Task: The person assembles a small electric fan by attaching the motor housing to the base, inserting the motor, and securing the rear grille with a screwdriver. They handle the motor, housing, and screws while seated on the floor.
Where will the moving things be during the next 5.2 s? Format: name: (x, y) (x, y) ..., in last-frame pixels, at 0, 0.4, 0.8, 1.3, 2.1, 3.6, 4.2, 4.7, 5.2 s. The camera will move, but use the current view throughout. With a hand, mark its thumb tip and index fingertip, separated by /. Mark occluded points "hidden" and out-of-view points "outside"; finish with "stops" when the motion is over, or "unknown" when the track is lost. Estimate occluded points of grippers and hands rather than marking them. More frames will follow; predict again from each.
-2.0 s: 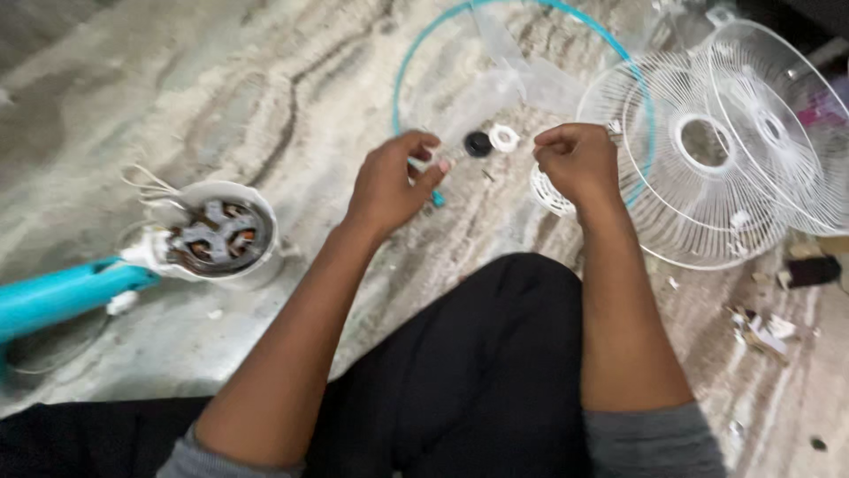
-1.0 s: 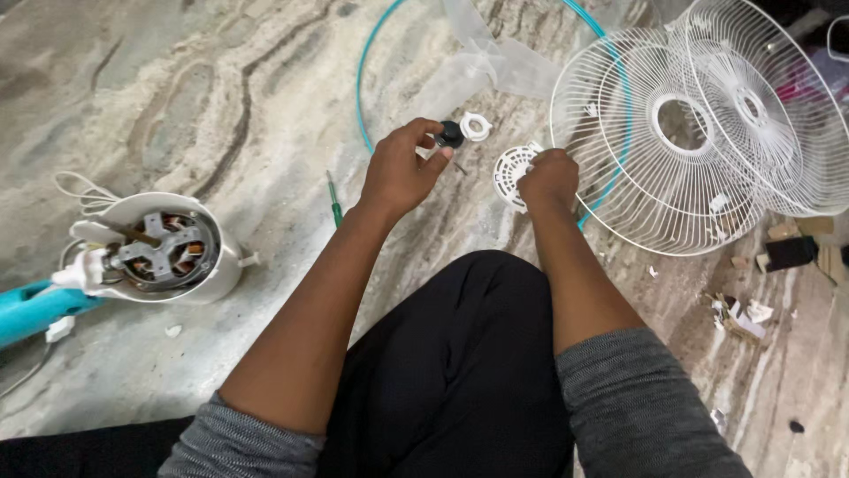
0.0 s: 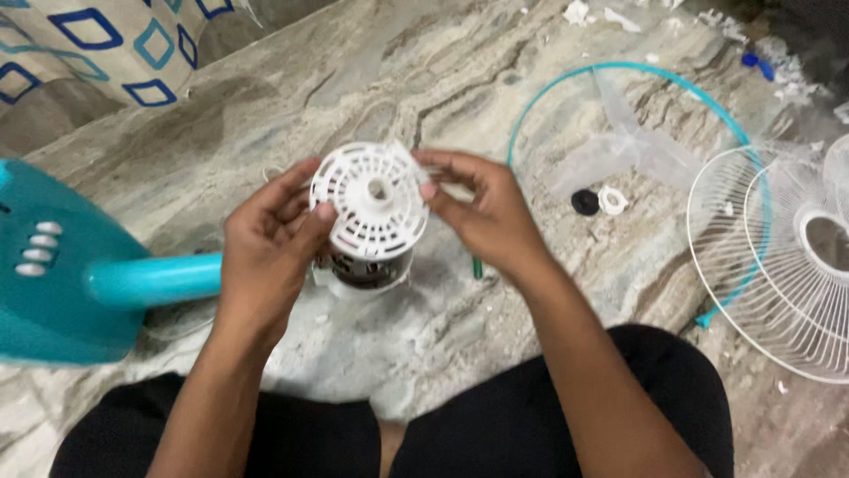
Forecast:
white round vented motor cover: (373, 199) (342, 228) (333, 224) (333, 240) (338, 240) (330, 233) (335, 251) (328, 251) (325, 252)
teal fan body with white motor housing: (119, 283) (119, 283) (119, 283) (119, 283) (119, 283) (119, 283) (80, 275) (70, 276) (68, 276)
left hand: (332, 207)/(318, 163) (307, 257)/(290, 188) (297, 249)/(283, 192) (301, 249)/(297, 204) (315, 265)/(280, 208) (330, 303)/(294, 192) (323, 314)/(308, 206) (316, 308)/(300, 203) (319, 312)/(301, 199)
right hand: (417, 187)/(413, 154) (382, 226)/(379, 187) (376, 222)/(373, 186) (374, 251)/(367, 214) (342, 264)/(369, 206) (369, 312)/(393, 182) (364, 314)/(364, 227) (350, 306)/(353, 218) (367, 237)/(356, 222)

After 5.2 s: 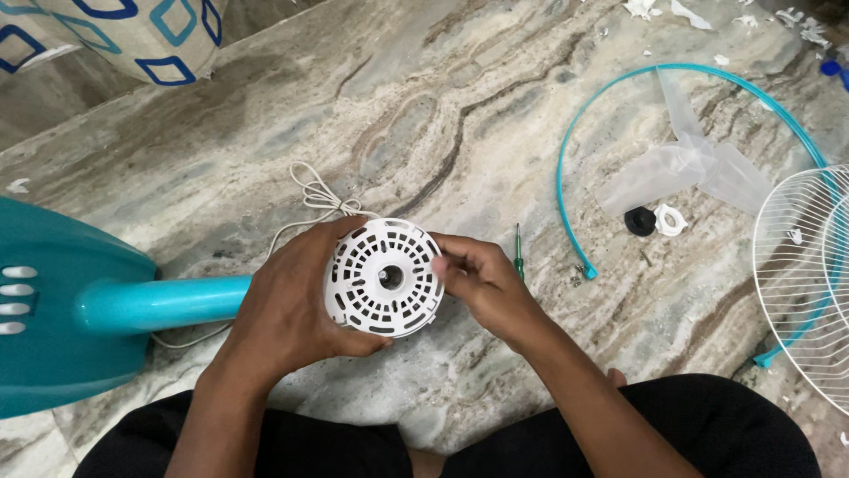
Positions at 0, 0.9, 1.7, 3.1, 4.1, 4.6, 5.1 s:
teal fan body with white motor housing: (111, 307) (120, 310) (102, 325) stops
left hand: (378, 348)/(363, 217) (387, 365)/(366, 223) (389, 342)/(362, 210) (381, 361)/(368, 219) (305, 264)/(293, 251) (320, 278)/(331, 310) (340, 284)/(317, 278)
right hand: (431, 261)/(415, 239) (434, 255)/(414, 235) (415, 309)/(409, 216) (425, 293)/(411, 221) (407, 309)/(408, 220) (408, 311)/(410, 218) (407, 292)/(423, 216)

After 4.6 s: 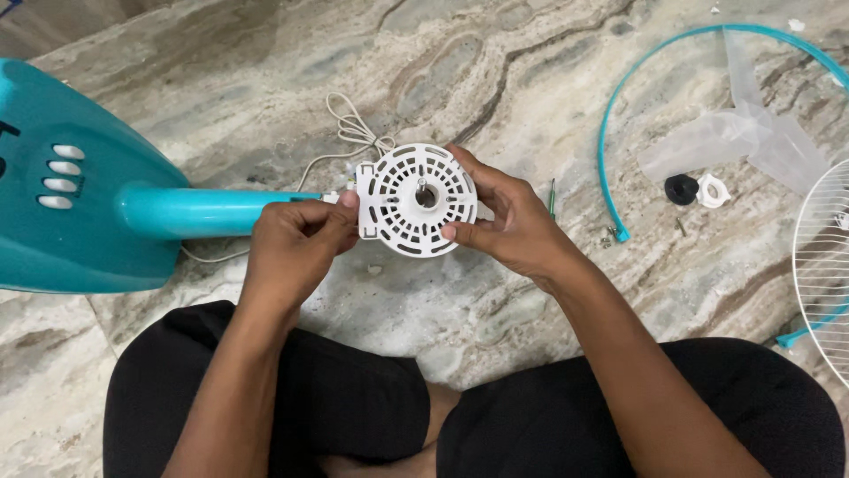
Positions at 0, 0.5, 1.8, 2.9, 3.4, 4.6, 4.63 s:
left hand: (356, 196)/(362, 232) (374, 205)/(350, 199) (386, 203)/(375, 176) (382, 184)/(378, 171) (374, 230)/(376, 210) (375, 194)/(379, 204) (377, 196)/(381, 206)
right hand: (440, 239)/(449, 147) (439, 222)/(462, 148) (390, 267)/(426, 180) (398, 258)/(429, 170) (398, 255)/(430, 170) (399, 265)/(429, 161) (399, 265)/(429, 160)

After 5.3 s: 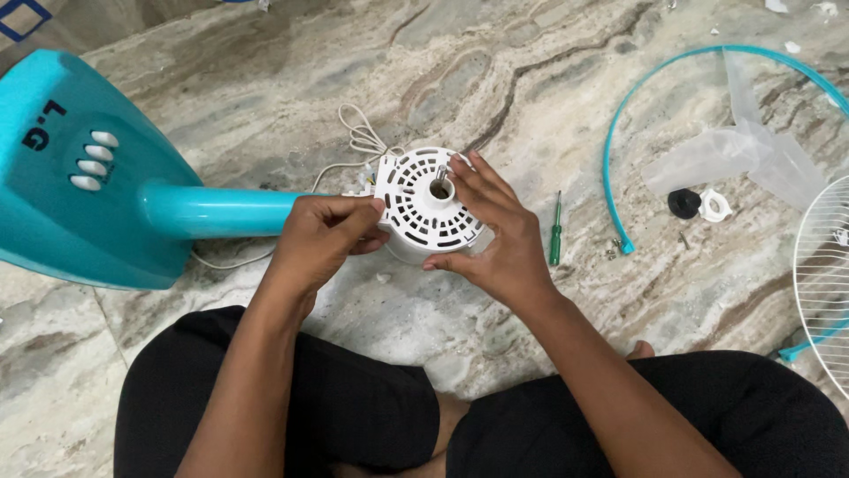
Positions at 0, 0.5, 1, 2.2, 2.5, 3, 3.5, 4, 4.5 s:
left hand: (378, 205)/(389, 209) (378, 204)/(388, 210) (378, 202)/(380, 186) (442, 260)/(399, 147) (444, 266)/(388, 145) (368, 176)/(373, 166) (372, 179)/(367, 178) (377, 191)/(372, 180) (368, 211)/(366, 231)
right hand: (426, 273)/(445, 177) (421, 268)/(454, 173) (422, 268)/(458, 167) (449, 245)/(450, 161) (479, 191)/(478, 148) (466, 189)/(456, 169) (465, 191)/(455, 168) (469, 189)/(461, 164) (471, 187)/(463, 163)

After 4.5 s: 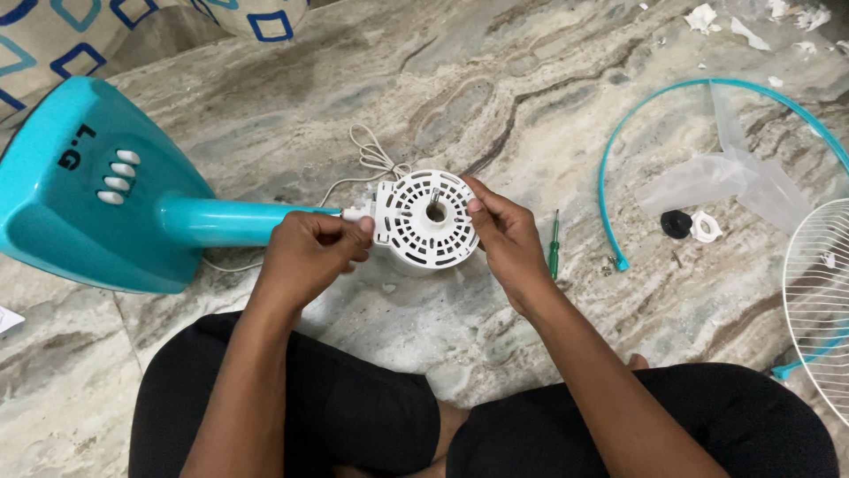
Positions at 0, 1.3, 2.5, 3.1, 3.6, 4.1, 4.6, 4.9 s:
left hand: (373, 221)/(370, 240) (380, 243)/(380, 239) (385, 228)/(383, 237) (382, 185)/(387, 170) (378, 187)/(382, 178) (404, 228)/(390, 165) (407, 274)/(392, 176) (407, 271)/(391, 166)
right hand: (470, 203)/(463, 181) (449, 234)/(462, 174) (442, 233)/(464, 175) (439, 233)/(462, 172) (438, 235)/(459, 173) (425, 282)/(469, 162) (425, 282)/(457, 175) (425, 284)/(464, 167)

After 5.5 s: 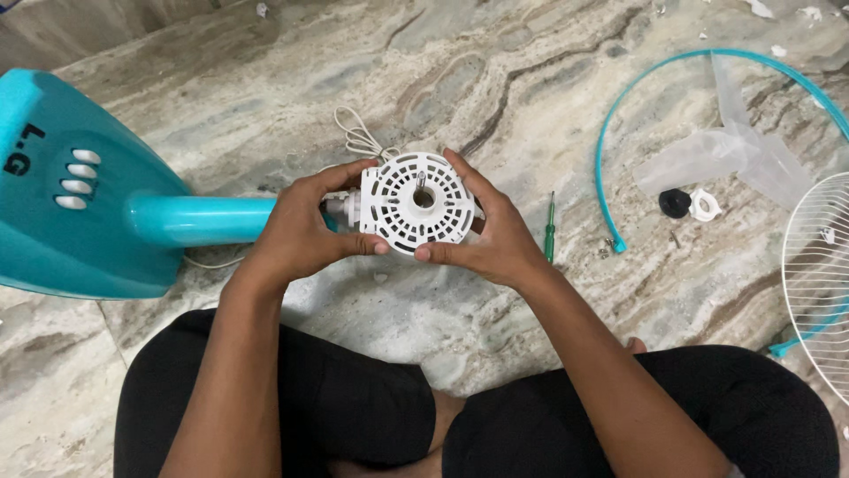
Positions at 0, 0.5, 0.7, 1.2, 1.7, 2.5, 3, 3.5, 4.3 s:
white round vented motor cover: (419, 204) (417, 199) (417, 202) (416, 201) (413, 201) (409, 194) (402, 186) (410, 194) (413, 198)
left hand: (387, 260)/(374, 164) (410, 270)/(384, 158) (411, 271)/(384, 157) (408, 270)/(382, 156) (408, 270)/(382, 154) (405, 255)/(379, 152) (410, 244)/(372, 147) (408, 259)/(375, 141) (386, 231)/(373, 157)
right hand: (418, 260)/(447, 151) (422, 261)/(446, 154) (423, 261)/(444, 154) (453, 207)/(444, 164) (455, 204)/(455, 187) (462, 208)/(447, 193) (441, 226)/(443, 194) (472, 175)/(457, 173) (457, 192)/(452, 182)

